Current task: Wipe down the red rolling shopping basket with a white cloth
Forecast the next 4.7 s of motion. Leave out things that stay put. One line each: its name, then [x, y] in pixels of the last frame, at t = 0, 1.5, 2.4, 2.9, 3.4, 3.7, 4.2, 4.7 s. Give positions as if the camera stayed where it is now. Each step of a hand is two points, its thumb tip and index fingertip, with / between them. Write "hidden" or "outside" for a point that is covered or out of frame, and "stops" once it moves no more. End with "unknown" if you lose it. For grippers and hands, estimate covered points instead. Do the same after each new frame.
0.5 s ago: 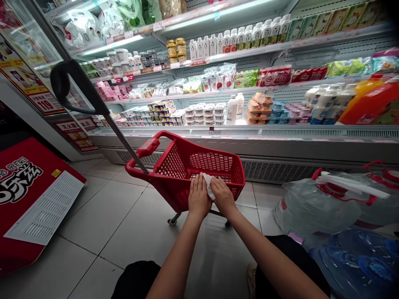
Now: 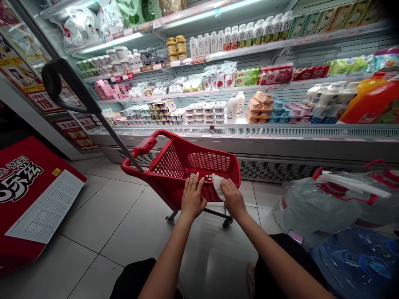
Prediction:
red rolling shopping basket: [189, 172] [192, 169] [193, 169] [189, 172] [188, 171] [187, 171] [183, 174] [180, 176]
white cloth: [218, 185] [217, 199] [232, 187] [219, 202] [203, 204] [215, 197] [210, 206] [202, 201]
left hand: [202, 198]/[204, 178] [197, 198]/[202, 182] [193, 195]/[192, 180] [187, 199]/[182, 183] [198, 202]/[195, 186] [197, 205]/[192, 188] [202, 207]/[193, 189] [192, 209]/[183, 191]
right hand: [228, 194]/[218, 181] [231, 202]/[219, 195] [240, 186]/[229, 180] [229, 202]/[217, 196] [214, 211]/[201, 205] [227, 199]/[214, 193] [215, 204]/[202, 202] [203, 203]/[196, 203]

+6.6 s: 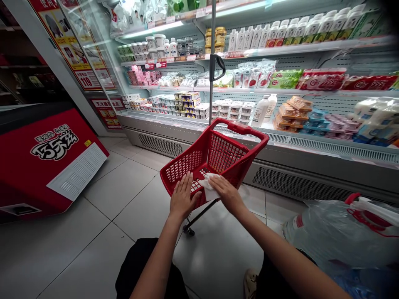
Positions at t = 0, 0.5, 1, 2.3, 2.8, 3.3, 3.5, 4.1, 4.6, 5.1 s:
white cloth: [210, 185] [226, 179] [238, 170] [230, 171] [237, 169] [246, 159] [229, 171] [217, 180] [216, 184] [214, 189]
left hand: [201, 192]/[194, 174] [211, 192]/[206, 175] [215, 193]/[207, 175] [236, 183]/[224, 162] [239, 190]/[228, 167] [238, 189]/[228, 166] [239, 188]/[228, 165] [222, 194]/[208, 172] [222, 196]/[210, 173] [215, 197]/[209, 174]
right hand: [217, 189]/[207, 180] [233, 184]/[224, 173] [245, 176]/[235, 166] [234, 181]/[224, 172] [247, 171]/[234, 162] [250, 169]/[240, 158] [235, 181]/[226, 172] [224, 187]/[215, 179] [223, 191]/[213, 182] [221, 193]/[211, 185]

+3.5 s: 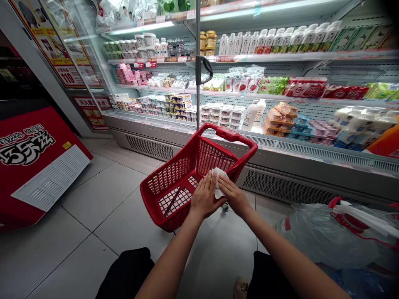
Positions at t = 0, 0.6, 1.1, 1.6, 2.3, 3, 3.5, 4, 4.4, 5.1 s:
red rolling shopping basket: [193, 176] [198, 174] [200, 174] [200, 174] [202, 173] stops
white cloth: [218, 179] [206, 189] [205, 193] [202, 198] [200, 198] [209, 186] [208, 186] [206, 197] [208, 199] [220, 202]
left hand: [228, 198]/[217, 173] [210, 204]/[196, 180] [210, 206]/[198, 182] [204, 207]/[197, 182] [200, 204]/[193, 181] [196, 209]/[193, 186] [192, 210]/[190, 191] [197, 217]/[194, 191] [195, 214]/[195, 190] [201, 215]/[202, 194]
right hand: [224, 190]/[214, 180] [213, 196]/[204, 187] [211, 200]/[201, 191] [209, 203]/[199, 194] [206, 205]/[195, 198] [218, 196]/[208, 187] [211, 194]/[201, 185] [215, 206]/[204, 199] [214, 210]/[203, 201] [229, 215]/[222, 203]

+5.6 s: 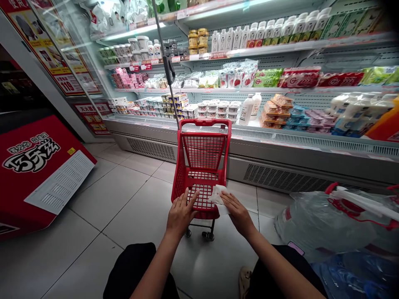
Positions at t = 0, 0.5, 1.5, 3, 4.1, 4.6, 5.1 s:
red rolling shopping basket: [201, 169] [198, 168] [192, 166] [198, 165] [203, 167] stops
white cloth: [218, 196] [228, 187] [217, 189] [238, 183] [214, 175] [216, 173] [227, 173]
left hand: [195, 209]/[199, 191] [204, 208]/[207, 189] [204, 204]/[203, 183] [196, 187]/[205, 170] [205, 189]/[209, 168] [192, 183]/[195, 165] [190, 183]/[193, 163]
right hand: [228, 207]/[219, 197] [234, 198]/[228, 186] [224, 200]/[216, 186] [244, 192]/[237, 179] [220, 186]/[213, 173] [219, 183]/[213, 170] [231, 183]/[224, 171]

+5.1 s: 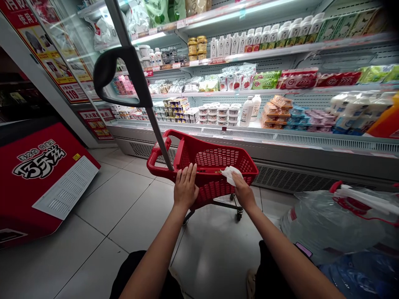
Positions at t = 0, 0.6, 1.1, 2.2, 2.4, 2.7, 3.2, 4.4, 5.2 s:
red rolling shopping basket: [206, 169] [207, 169] [208, 169] [207, 171] [205, 170] [206, 169] [206, 168] [194, 169] [190, 169]
white cloth: [230, 174] [213, 175] [203, 176] [209, 179] [224, 179] [215, 179] [237, 181] [234, 184] [221, 192]
left hand: [194, 185]/[197, 165] [196, 187]/[197, 166] [196, 186]/[200, 167] [197, 191]/[202, 175] [193, 190]/[199, 173] [206, 189]/[206, 172] [209, 192]/[214, 174] [198, 193]/[204, 173] [202, 192]/[204, 174]
right hand: [234, 184]/[227, 172] [218, 184]/[211, 171] [207, 182]/[199, 172] [212, 187]/[204, 178] [230, 187]/[222, 177] [221, 186]/[213, 176] [239, 188]/[231, 177] [240, 192]/[233, 182] [229, 198]/[220, 189]

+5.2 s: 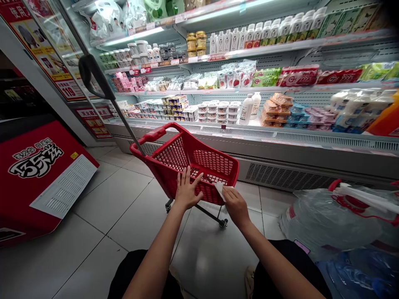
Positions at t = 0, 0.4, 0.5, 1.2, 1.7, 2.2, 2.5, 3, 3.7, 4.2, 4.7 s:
red rolling shopping basket: [189, 168] [191, 169] [192, 169] [192, 168] [197, 168] [203, 167] [206, 166] [206, 167] [203, 167] stops
white cloth: [220, 190] [217, 197] [224, 195] [235, 187] [229, 194] [229, 194] [230, 194] [234, 198] [234, 197] [214, 202] [220, 198]
left hand: [201, 191]/[202, 173] [201, 188]/[192, 173] [201, 188]/[192, 173] [211, 195]/[206, 177] [202, 195]/[203, 177] [198, 194]/[203, 180] [200, 193]/[205, 180] [199, 194]/[204, 182] [196, 195]/[202, 183] [194, 196]/[201, 184] [189, 192]/[196, 181]
right hand: [228, 196]/[219, 187] [232, 205]/[219, 198] [236, 202]/[224, 194] [243, 191]/[233, 182] [238, 198]/[227, 191] [235, 203]/[227, 191] [241, 201]/[229, 186] [244, 204]/[232, 196] [244, 204]/[232, 194] [225, 211]/[212, 204] [227, 206]/[215, 198]

